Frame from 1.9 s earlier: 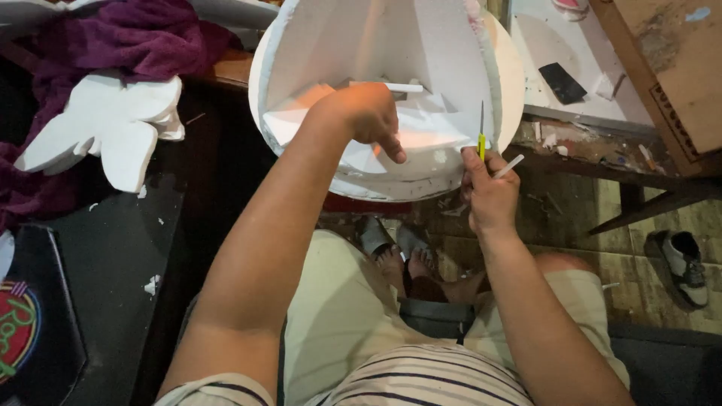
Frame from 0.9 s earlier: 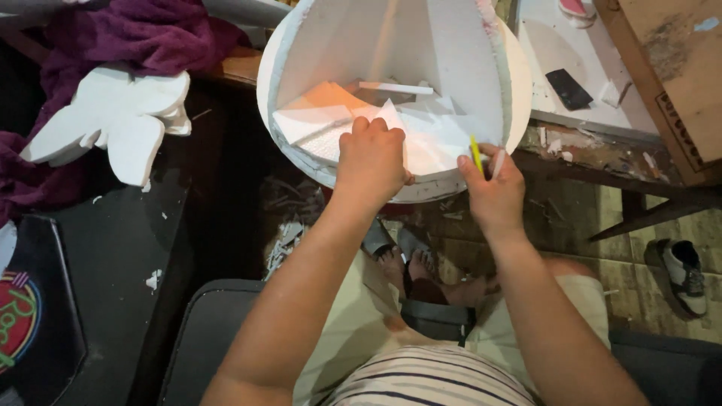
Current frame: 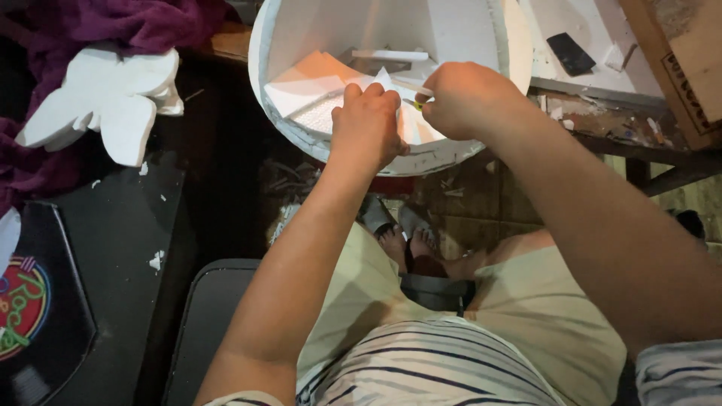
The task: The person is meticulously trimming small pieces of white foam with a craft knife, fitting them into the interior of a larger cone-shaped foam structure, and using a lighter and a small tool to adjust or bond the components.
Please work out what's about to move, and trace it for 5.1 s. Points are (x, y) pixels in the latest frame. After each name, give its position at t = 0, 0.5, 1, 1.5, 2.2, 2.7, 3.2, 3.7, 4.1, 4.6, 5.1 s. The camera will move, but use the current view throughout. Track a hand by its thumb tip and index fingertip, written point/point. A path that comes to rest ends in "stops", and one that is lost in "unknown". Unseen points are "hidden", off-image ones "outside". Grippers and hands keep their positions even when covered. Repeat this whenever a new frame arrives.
yellow craft knife: (417, 105) hidden hidden hidden (433, 133) (430, 134) (431, 133) (433, 110) (434, 110) (430, 119) (416, 112)
white glue stick: (415, 88) (393, 83) (395, 91) (394, 99) (426, 124) (433, 128) (438, 121) (436, 111) (435, 104) (433, 95) (416, 94)
curved wedge-shaped foam piece: (389, 109) (388, 109) (390, 110) (387, 114) (391, 111) (392, 111) (391, 111) (385, 125) (387, 126) (389, 109) (390, 110)
left hand: (409, 149)/(388, 114) (406, 151)/(389, 129) (402, 153)/(386, 130) (406, 155)/(384, 125) (406, 152)/(385, 125) (406, 150)/(387, 121) (404, 151)/(386, 121) (410, 136)/(388, 103) (406, 146)/(390, 118) (398, 145)/(384, 112) (404, 150)/(383, 113)
right hand: (433, 106)/(424, 112) (451, 107)/(442, 110) (437, 104)/(437, 116) (419, 111)/(427, 121) (442, 143)/(444, 150) (444, 146)/(444, 151) (445, 144)/(432, 133) (437, 100)/(441, 111) (438, 102)/(441, 116) (438, 120)/(436, 120) (435, 108)/(444, 124)

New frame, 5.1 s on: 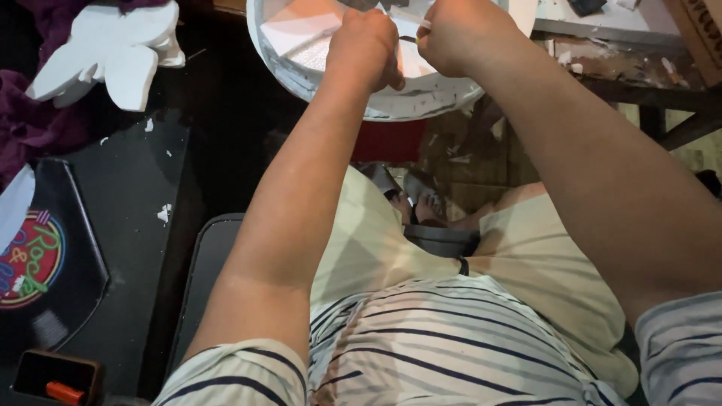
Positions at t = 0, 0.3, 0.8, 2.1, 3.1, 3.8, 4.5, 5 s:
yellow craft knife: (414, 39) (416, 41) (419, 51) (422, 49) (430, 67) (428, 70) (468, 130) (530, 116)
white glue stick: (413, 18) (411, 20) (412, 29) (421, 27) (432, 61) (423, 71) (481, 130) (571, 134)
left hand: (403, 88)/(381, 51) (402, 84)/(380, 56) (405, 83)/(386, 46) (402, 88)/(382, 63) (400, 83)/(382, 62) (400, 83)/(382, 65) (403, 80)/(382, 62) (396, 71)/(384, 21)
right hand: (433, 34)/(442, 51) (430, 38)/(443, 52) (435, 48)/(445, 58) (429, 51)/(431, 52) (445, 76)/(442, 80) (436, 81)/(430, 64) (484, 146)/(486, 141) (518, 130)/(518, 129)

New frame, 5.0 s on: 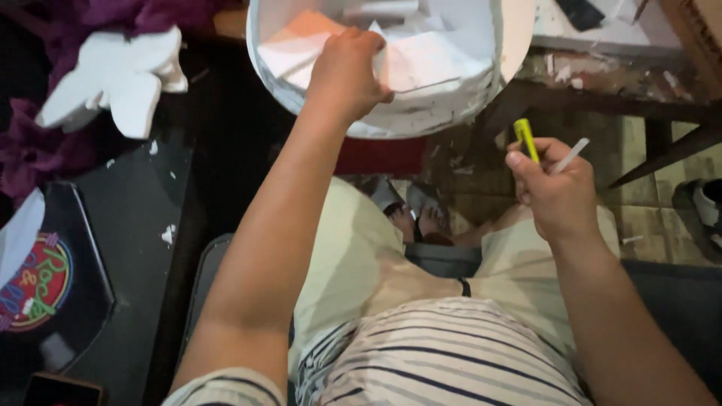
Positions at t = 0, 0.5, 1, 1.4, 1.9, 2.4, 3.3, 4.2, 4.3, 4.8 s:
yellow craft knife: (526, 140) (492, 92) (505, 97) (478, 119) (519, 115) (512, 100) (521, 98) (508, 85) (511, 86) (488, 81)
white glue stick: (567, 158) (520, 110) (525, 118) (499, 121) (536, 137) (534, 118) (546, 114) (523, 103) (526, 104) (502, 94)
square white foam piece: (434, 59) (449, 108) (455, 116) (447, 127) (471, 117) (481, 95) (437, 69) (436, 73) (438, 75) (441, 76)
small white foam offcut: hidden (408, 108) (411, 120) (418, 130) (361, 65) (316, 29) stops
left hand: (391, 95)/(379, 47) (408, 140)/(405, 81) (413, 115)/(416, 109) (417, 129)/(423, 123) (369, 73)/(356, 78) (341, 61)/(334, 43) (423, 52)/(420, 39) (429, 104)/(422, 58) (431, 107)/(423, 60) (433, 106)/(424, 64)
right hand: (514, 154)/(514, 152) (463, 105)/(474, 118) (469, 111)/(476, 121) (464, 118)/(450, 127) (482, 124)/(492, 120) (482, 114)/(490, 119) (493, 106)/(493, 102) (480, 100)/(491, 92) (486, 101)/(496, 93) (460, 89)/(478, 80)

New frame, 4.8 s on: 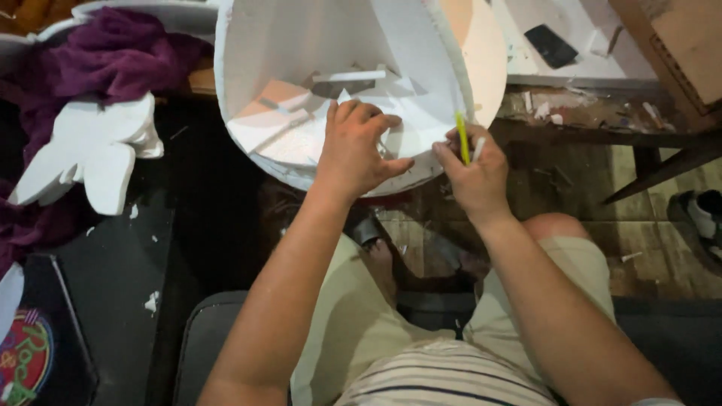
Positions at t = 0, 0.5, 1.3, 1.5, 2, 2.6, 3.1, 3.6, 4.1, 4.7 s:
yellow craft knife: (463, 138) (445, 143) (449, 139) (449, 139) (450, 138) (443, 141) stops
left hand: (410, 164)/(396, 125) (411, 177)/(398, 126) (384, 140)/(398, 125) (386, 142)/(398, 122) (392, 132)/(397, 122) (391, 137)/(389, 120) (390, 136)/(387, 120) (385, 135)/(385, 123) (386, 134)/(386, 121) (390, 138)/(386, 109)
right hand: (436, 146)/(452, 137) (433, 156)/(437, 136) stops

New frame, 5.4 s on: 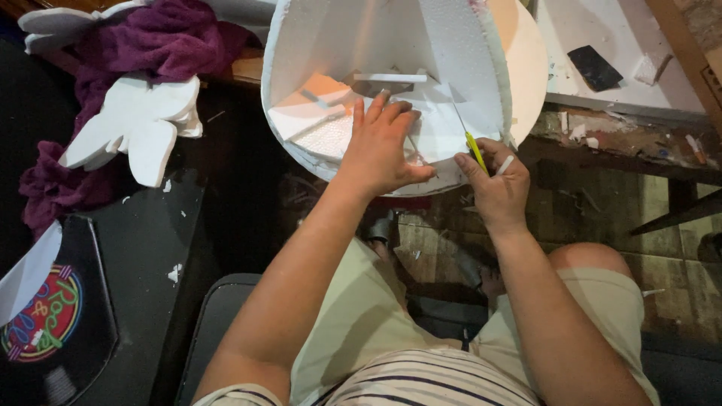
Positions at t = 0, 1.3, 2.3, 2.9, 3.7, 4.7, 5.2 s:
yellow craft knife: (474, 150) (483, 142) (474, 146) (475, 143) (483, 135) (473, 140) (474, 142)
square white foam piece: (437, 135) (437, 135) (438, 149) (442, 148) (441, 151) (434, 151) (436, 147)
left hand: (431, 172)/(416, 117) (385, 156)/(361, 100) (419, 146)/(428, 127) (432, 138)/(436, 127) (432, 134)/(430, 127) (431, 125)/(430, 132) (430, 123)/(440, 124)
right hand: (455, 155)/(471, 144) (472, 148)/(481, 137) (459, 153)/(473, 138) (460, 154)/(471, 143) (466, 144)/(464, 139) (453, 154)/(458, 147) (456, 155)/(475, 128)

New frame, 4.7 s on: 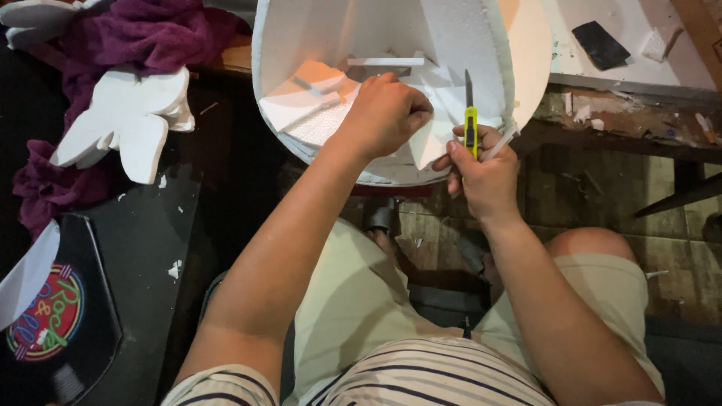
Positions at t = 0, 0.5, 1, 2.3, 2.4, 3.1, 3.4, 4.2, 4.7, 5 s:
yellow craft knife: (470, 127) (472, 129) (478, 139) (488, 133) (489, 133) (483, 135) (480, 136) (481, 133) (477, 141) (474, 142)
white glue stick: (499, 145) (500, 151) (498, 164) (508, 158) (509, 160) (503, 161) (502, 160) (506, 158) (502, 162) (501, 162)
square white foam piece: (431, 140) (433, 136) (438, 141) (438, 135) (437, 137) (437, 136) (437, 137) (437, 146) (430, 156) (429, 156)
left hand: (427, 113)/(426, 120) (426, 111)/(436, 112) (421, 102)/(429, 72) (430, 148)/(430, 163) (431, 149)/(432, 164) (436, 146)/(434, 165) (438, 145)/(435, 164) (429, 154)/(422, 167) (414, 154)/(410, 166) (420, 154)/(419, 170)
right hand: (450, 142)/(455, 135) (453, 144)/(473, 115) (459, 150)/(470, 146) (470, 141)/(469, 151) (471, 140)/(468, 151) (461, 142)/(463, 149) (461, 143)/(462, 151) (461, 141)/(462, 153) (459, 153)/(461, 166) (460, 155)/(461, 168)

